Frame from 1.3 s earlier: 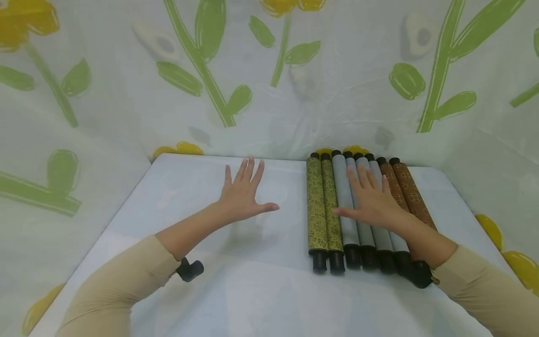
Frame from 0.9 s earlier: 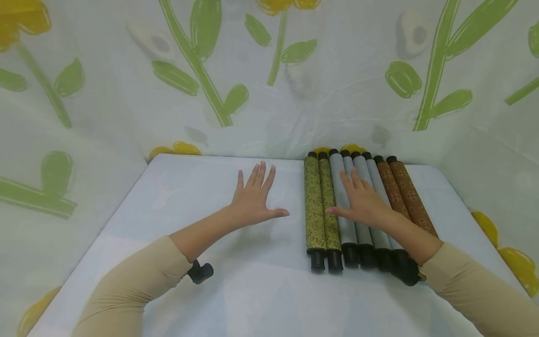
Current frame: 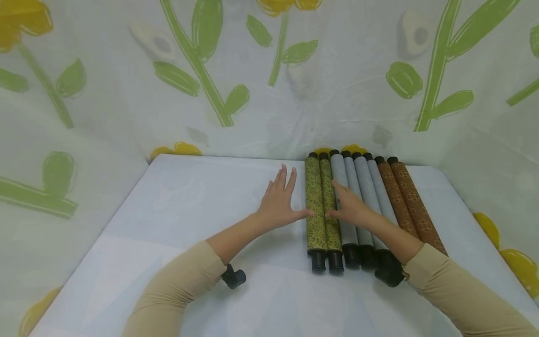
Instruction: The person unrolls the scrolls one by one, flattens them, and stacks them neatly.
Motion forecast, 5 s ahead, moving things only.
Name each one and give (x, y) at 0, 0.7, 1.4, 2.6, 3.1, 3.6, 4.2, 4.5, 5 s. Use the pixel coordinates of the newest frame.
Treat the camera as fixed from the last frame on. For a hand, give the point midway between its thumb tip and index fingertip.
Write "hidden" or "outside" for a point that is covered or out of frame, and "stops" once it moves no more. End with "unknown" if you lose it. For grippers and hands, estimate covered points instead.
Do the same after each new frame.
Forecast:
green patterned scroll: (321, 202) (320, 203) (321, 202) (308, 202) (298, 203) (286, 203) (269, 202) (259, 200) (245, 199)
left hand: (303, 190) (320, 205) (323, 209) (307, 209) (298, 210) (284, 211) (266, 210) (256, 208) (241, 206)
right hand: (329, 197) (322, 198) (320, 195) (308, 196) (298, 196) (285, 196) (267, 194) (258, 192) (243, 191)

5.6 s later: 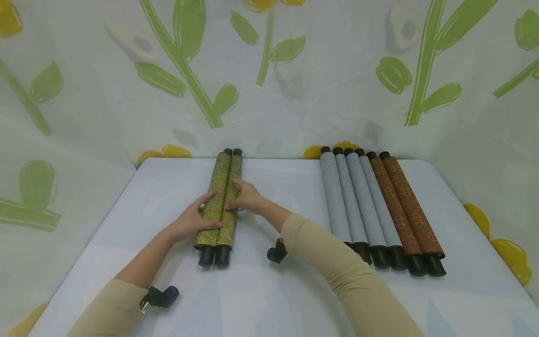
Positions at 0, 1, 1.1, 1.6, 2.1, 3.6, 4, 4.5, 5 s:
left hand: (217, 207) (214, 211) (214, 210) (217, 210) (212, 208) (206, 204) (206, 206) (198, 206) (197, 208)
right hand: (225, 193) (228, 199) (228, 199) (225, 199) (229, 197) (240, 196) (242, 197) (251, 197) (252, 199)

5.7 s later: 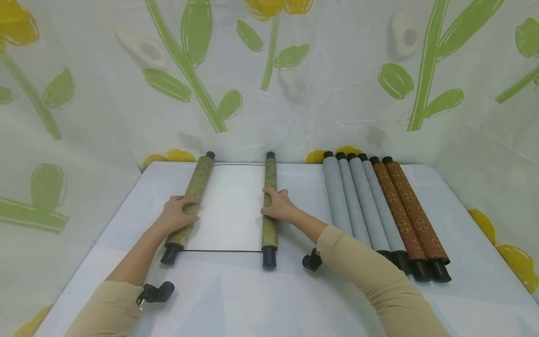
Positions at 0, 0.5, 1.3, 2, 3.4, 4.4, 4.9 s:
left hand: (196, 209) (188, 210) (184, 209) (177, 208) (167, 208) (163, 204) (159, 204)
right hand: (260, 200) (262, 201) (270, 199) (278, 202) (292, 200) (293, 203) (298, 202)

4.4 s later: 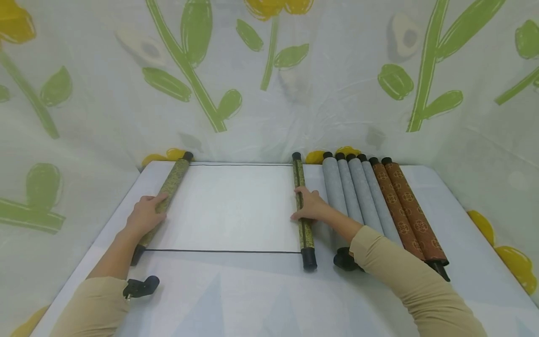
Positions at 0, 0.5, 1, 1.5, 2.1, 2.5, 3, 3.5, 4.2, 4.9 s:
left hand: (162, 204) (158, 204) (154, 206) (148, 203) (135, 207) (133, 208) (136, 203) (142, 195) (165, 186) (183, 186)
right hand: (292, 203) (297, 202) (300, 204) (301, 204) (302, 204) (302, 205) (305, 200) (314, 193) (335, 179) (341, 197)

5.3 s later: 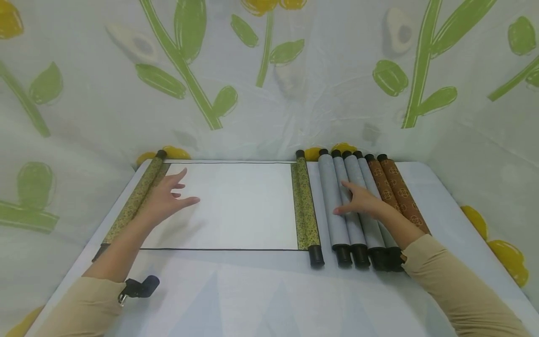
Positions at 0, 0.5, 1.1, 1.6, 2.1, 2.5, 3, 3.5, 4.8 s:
left hand: (189, 184) (207, 186) (226, 185) (247, 190) (268, 196) (283, 195) (303, 192) (324, 198) (342, 207)

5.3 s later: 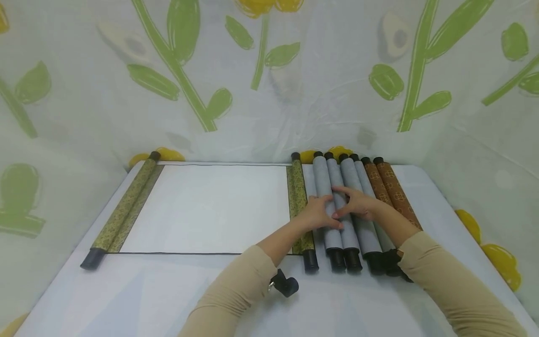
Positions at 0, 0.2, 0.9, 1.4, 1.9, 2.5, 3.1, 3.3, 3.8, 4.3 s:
light gray scroll: (335, 203) (333, 202) (337, 193) (325, 195) (313, 197) (301, 199) (298, 201) stops
left hand: (337, 211) (338, 210) (339, 199) (333, 199) (320, 202) (307, 203) (295, 201) (291, 201) (294, 197) (285, 197)
right hand: (332, 202) (331, 202) (332, 188) (321, 187) (304, 188) (295, 189) (299, 190) stops

